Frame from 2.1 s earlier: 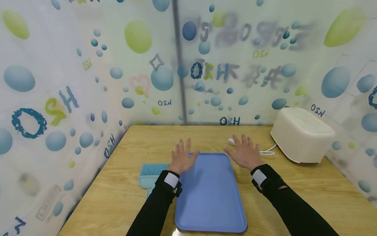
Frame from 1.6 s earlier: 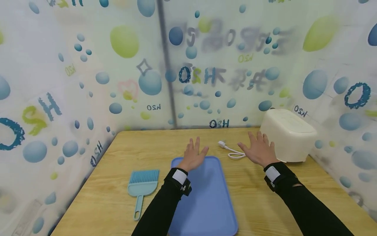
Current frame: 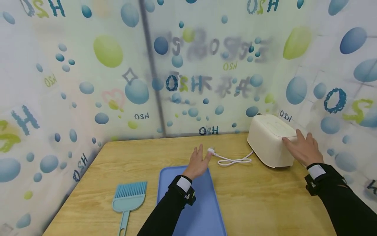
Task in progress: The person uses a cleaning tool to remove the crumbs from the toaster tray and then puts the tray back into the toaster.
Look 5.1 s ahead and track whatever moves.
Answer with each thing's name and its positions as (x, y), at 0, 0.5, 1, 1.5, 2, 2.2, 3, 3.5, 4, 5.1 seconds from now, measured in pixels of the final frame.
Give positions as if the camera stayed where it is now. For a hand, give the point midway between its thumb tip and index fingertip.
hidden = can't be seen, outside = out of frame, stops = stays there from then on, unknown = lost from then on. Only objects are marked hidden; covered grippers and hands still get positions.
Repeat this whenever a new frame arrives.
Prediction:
cream toaster: (272, 140) (272, 140) (273, 142) (272, 143) (270, 145) (270, 144) (268, 145) (259, 145) (246, 143) (244, 143)
left hand: (210, 149) (216, 148) (236, 143) (251, 141) (262, 141) (263, 142) (260, 141) (250, 143) (237, 142) (233, 146)
right hand: (297, 133) (294, 136) (295, 138) (299, 139) (295, 140) (296, 141) (291, 141) (278, 143) (264, 141) (264, 149)

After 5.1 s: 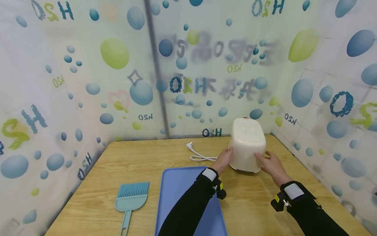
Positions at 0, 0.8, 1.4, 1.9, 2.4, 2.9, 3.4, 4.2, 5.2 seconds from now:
gray metal crumb tray: hidden hidden (244, 171) (244, 172) (245, 173) (245, 173) (245, 173) (246, 174) (248, 179)
left hand: (236, 148) (248, 140) (248, 140) (247, 140) (247, 139) (238, 165) (240, 172) (242, 174) (244, 183)
right hand: (268, 151) (259, 169) (256, 169) (256, 169) (257, 172) (259, 174) (259, 174) (259, 175) (262, 184)

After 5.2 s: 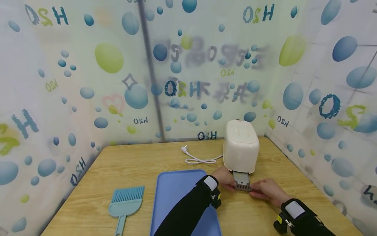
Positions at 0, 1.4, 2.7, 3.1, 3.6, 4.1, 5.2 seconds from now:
gray metal crumb tray: (242, 180) (241, 185) (240, 189) (240, 190) (226, 183) (206, 171) (181, 165)
left hand: (238, 185) (238, 196) (236, 203) (235, 205) (223, 197) (204, 185) (180, 179)
right hand: (256, 186) (255, 197) (254, 206) (254, 208) (238, 201) (218, 186) (194, 177)

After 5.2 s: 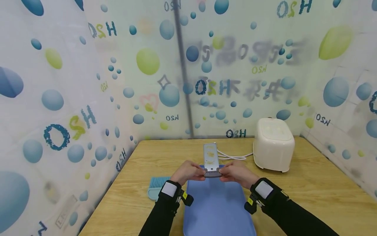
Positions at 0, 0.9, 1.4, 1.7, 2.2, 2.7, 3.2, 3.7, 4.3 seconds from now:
gray metal crumb tray: (211, 159) (215, 156) (216, 156) (217, 156) (218, 158) (221, 160) (228, 159) (230, 161) (228, 163)
light blue hand brush: (156, 190) (156, 190) (156, 190) (156, 190) (156, 190) (156, 190) (156, 190) (156, 190) (163, 193)
left hand: (210, 172) (222, 168) (229, 169) (233, 169) (241, 171) (244, 173) (214, 166) (178, 167) (160, 192)
right hand: (224, 171) (233, 163) (237, 160) (239, 160) (242, 159) (246, 159) (253, 159) stops

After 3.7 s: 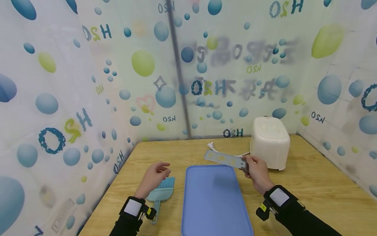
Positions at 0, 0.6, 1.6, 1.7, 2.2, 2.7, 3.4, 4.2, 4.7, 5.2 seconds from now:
gray metal crumb tray: (226, 160) (224, 163) (225, 165) (225, 165) (224, 166) (224, 166) (224, 166) (221, 168) (219, 170) (226, 170)
light blue hand brush: (161, 193) (160, 193) (165, 191) (165, 191) (166, 189) (165, 182) (160, 168) (159, 159) (183, 155) (205, 154)
left hand: (175, 168) (157, 193) (167, 197) (167, 197) (168, 197) (165, 194) (160, 170) (159, 155) (182, 149) (202, 149)
right hand: (250, 158) (247, 159) (247, 161) (247, 162) (247, 162) (246, 162) (247, 162) (244, 163) (241, 164) (239, 164)

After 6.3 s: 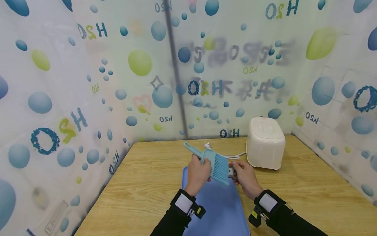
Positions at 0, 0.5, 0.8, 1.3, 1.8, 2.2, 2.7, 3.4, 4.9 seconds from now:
gray metal crumb tray: (231, 171) (231, 172) (231, 172) (228, 171) (226, 171) (225, 171) (223, 171) (222, 172) (225, 175)
light blue hand brush: (211, 163) (211, 164) (211, 164) (208, 163) (205, 164) (203, 163) (200, 164) (196, 164) (190, 165)
left hand: (211, 159) (212, 161) (211, 161) (207, 160) (205, 159) (202, 159) (199, 159) (195, 159) (190, 160)
right hand: (237, 163) (238, 164) (238, 164) (238, 164) (239, 164) (240, 164) (241, 164) (242, 165) (247, 168)

